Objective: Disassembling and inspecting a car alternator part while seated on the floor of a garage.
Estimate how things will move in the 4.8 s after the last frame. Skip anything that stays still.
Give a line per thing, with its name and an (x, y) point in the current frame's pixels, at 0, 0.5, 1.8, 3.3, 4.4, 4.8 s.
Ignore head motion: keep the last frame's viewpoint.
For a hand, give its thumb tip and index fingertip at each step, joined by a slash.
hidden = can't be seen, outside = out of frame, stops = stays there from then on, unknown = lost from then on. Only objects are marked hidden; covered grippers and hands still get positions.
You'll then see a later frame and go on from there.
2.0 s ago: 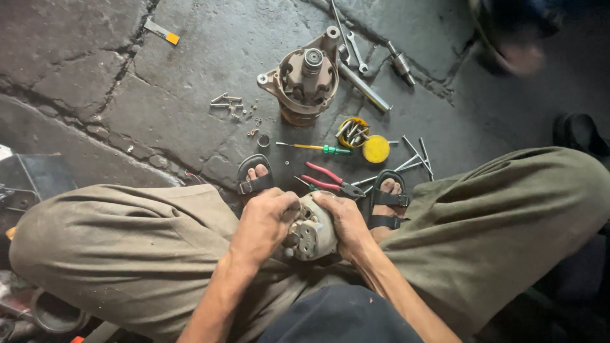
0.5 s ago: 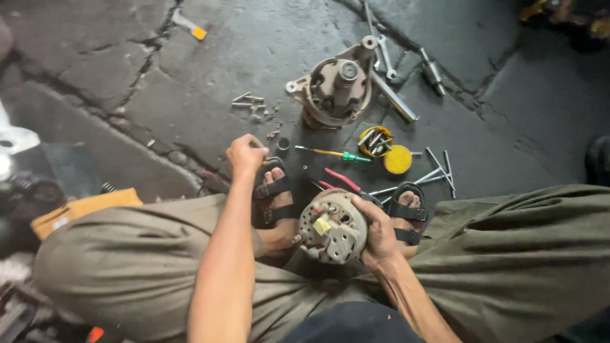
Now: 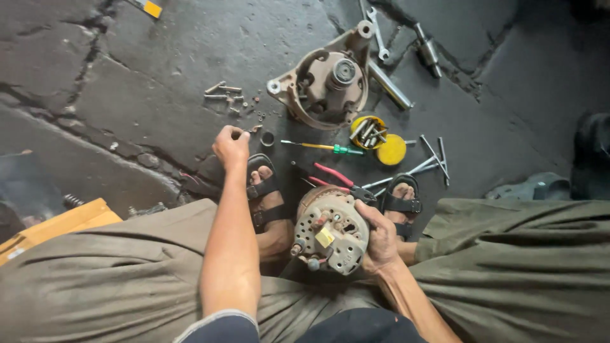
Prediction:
grey alternator rear housing with attached stator ring: (330, 232) (329, 252) (330, 259) (317, 323) (307, 302) (306, 305)
left hand: (245, 135)/(239, 136) (309, 225)/(326, 208) (332, 256)/(327, 227) (282, 288)/(318, 247) (288, 266)/(309, 247) (289, 257)/(309, 240)
right hand: (362, 203)/(339, 201) (360, 212)/(334, 208) (364, 212)/(340, 215) (355, 323)/(347, 270) (367, 287)/(364, 271) (364, 286)/(377, 281)

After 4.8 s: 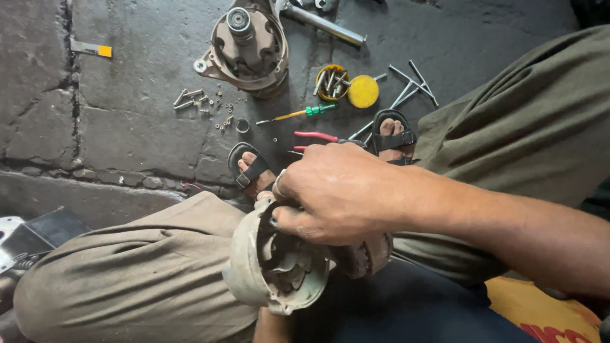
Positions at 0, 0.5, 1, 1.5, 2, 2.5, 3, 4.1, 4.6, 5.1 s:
grey alternator rear housing with attached stator ring: (281, 260) (272, 266) (273, 272) (272, 279) (268, 294) (254, 300) (220, 336) (258, 335) (282, 321) (301, 314)
left hand: (276, 230)/(290, 209) (265, 222)/(279, 202) (268, 209)/(280, 190) (268, 209)/(278, 191) (275, 254)/(285, 238) (274, 262)/(283, 247) (160, 266)/(171, 243) (263, 273)/(276, 269) (307, 277)/(299, 264) (313, 276)/(305, 268)
right hand: (284, 215)/(308, 210) (262, 214)/(303, 215) (252, 231)/(302, 226) (260, 277)/(277, 263) (266, 303)/(266, 292) (246, 314)/(240, 304) (284, 298)/(278, 291) (326, 316)/(294, 308) (349, 300)/(343, 287) (362, 291)/(360, 274)

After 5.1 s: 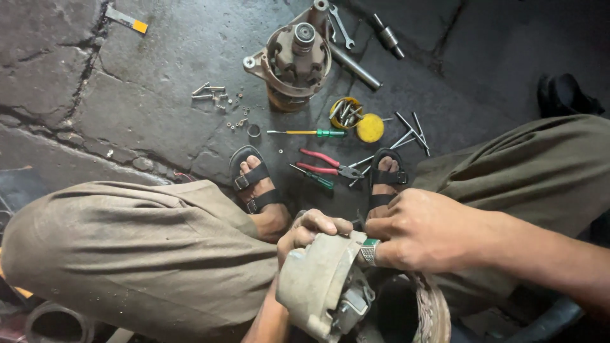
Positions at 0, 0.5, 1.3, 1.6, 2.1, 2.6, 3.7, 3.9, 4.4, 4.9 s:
left hand: (334, 251)/(328, 243) (319, 240)/(342, 237) (345, 263)/(342, 246) (316, 235)/(325, 227) (333, 258)/(336, 234) (326, 238)/(334, 226) (336, 236)/(354, 236) (350, 257)/(352, 244) (347, 269)/(343, 259) (346, 267)/(338, 259)
right hand: (387, 264)/(388, 249) (400, 273)/(382, 256) (384, 282)/(389, 267) (415, 267)/(414, 256) (428, 241)/(391, 222) (409, 268)/(401, 259) (368, 265)/(364, 258) (371, 264)/(371, 257) (376, 272)/(376, 259) (374, 274)/(373, 257)

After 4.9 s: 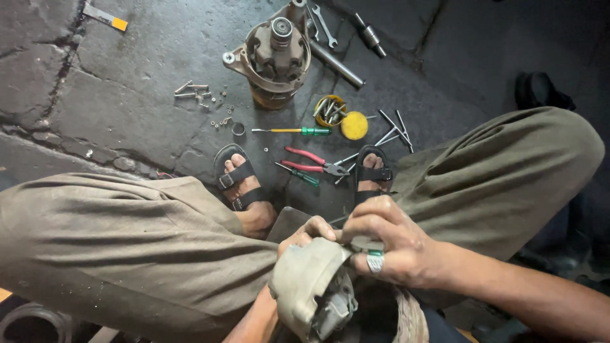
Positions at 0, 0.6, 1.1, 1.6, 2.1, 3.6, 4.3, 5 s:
grey alternator rear housing with attached stator ring: (313, 289) (317, 295) (322, 295) (327, 293) (318, 288) (372, 287) (390, 293) (386, 288)
left hand: (335, 269)/(326, 262) (334, 271)/(327, 261) (323, 236)/(340, 239) (312, 225)/(336, 230) (303, 222)/(320, 226) (338, 253)/(355, 235) (363, 283)/(371, 251) (365, 282)/(355, 264)
right hand: (362, 275)/(360, 258) (365, 285)/(360, 267) (367, 278)/(369, 263) (368, 271)/(370, 259) (362, 265)/(356, 247) (416, 254)/(374, 241) (413, 263)/(375, 223) (400, 265)/(377, 224)

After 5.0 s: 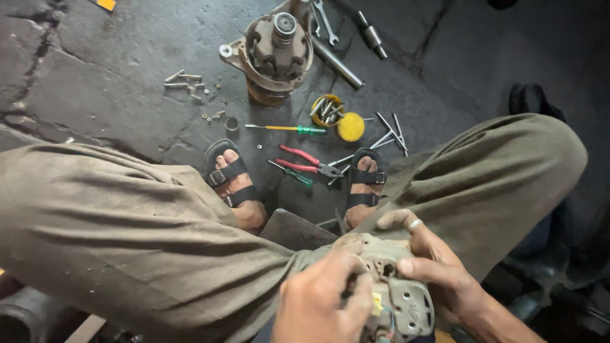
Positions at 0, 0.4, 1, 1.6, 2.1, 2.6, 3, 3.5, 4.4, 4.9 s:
grey alternator rear housing with attached stator ring: (389, 288) (385, 290) (386, 289) (398, 297) (403, 317) (397, 313) (396, 311) (362, 275) (301, 229) (222, 197)
left hand: (368, 281)/(358, 264) (355, 290)/(349, 276) (360, 290)/(350, 275) (380, 307)/(364, 288) (379, 315)/(376, 284) (379, 327)/(378, 288) (380, 323)/(376, 287) (340, 310)/(337, 256) (282, 261)/(278, 232) unknown
right hand: (403, 264)/(378, 225) (398, 279)/(375, 242) (408, 274)/(373, 234) (414, 289)/(385, 240) (430, 341)/(381, 254) (428, 341)/(384, 249) (425, 327)/(390, 224) (355, 267)/(322, 214) (316, 169)/(295, 181) (214, 98)/(205, 104)

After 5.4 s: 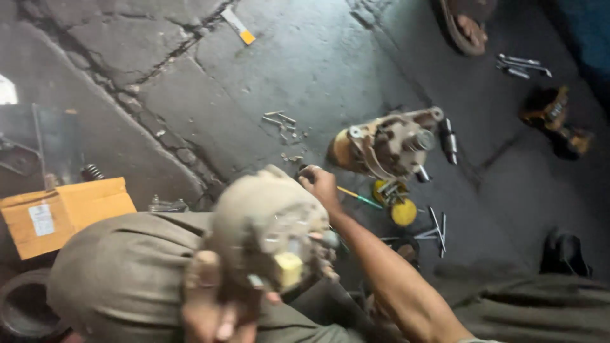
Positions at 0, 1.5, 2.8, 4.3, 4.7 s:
grey alternator rear housing with attached stator ring: (272, 233) (318, 222) (380, 257) (360, 251) (340, 240)
left hand: (225, 299)/(242, 278) (302, 228)/(300, 231) (366, 248)/(364, 252) (344, 242)/(342, 251) (324, 241)/(323, 249)
right hand: (300, 178)/(301, 173) (296, 160)/(293, 155) (406, 292)/(411, 278) (408, 267)/(405, 255) (334, 180)/(334, 180)

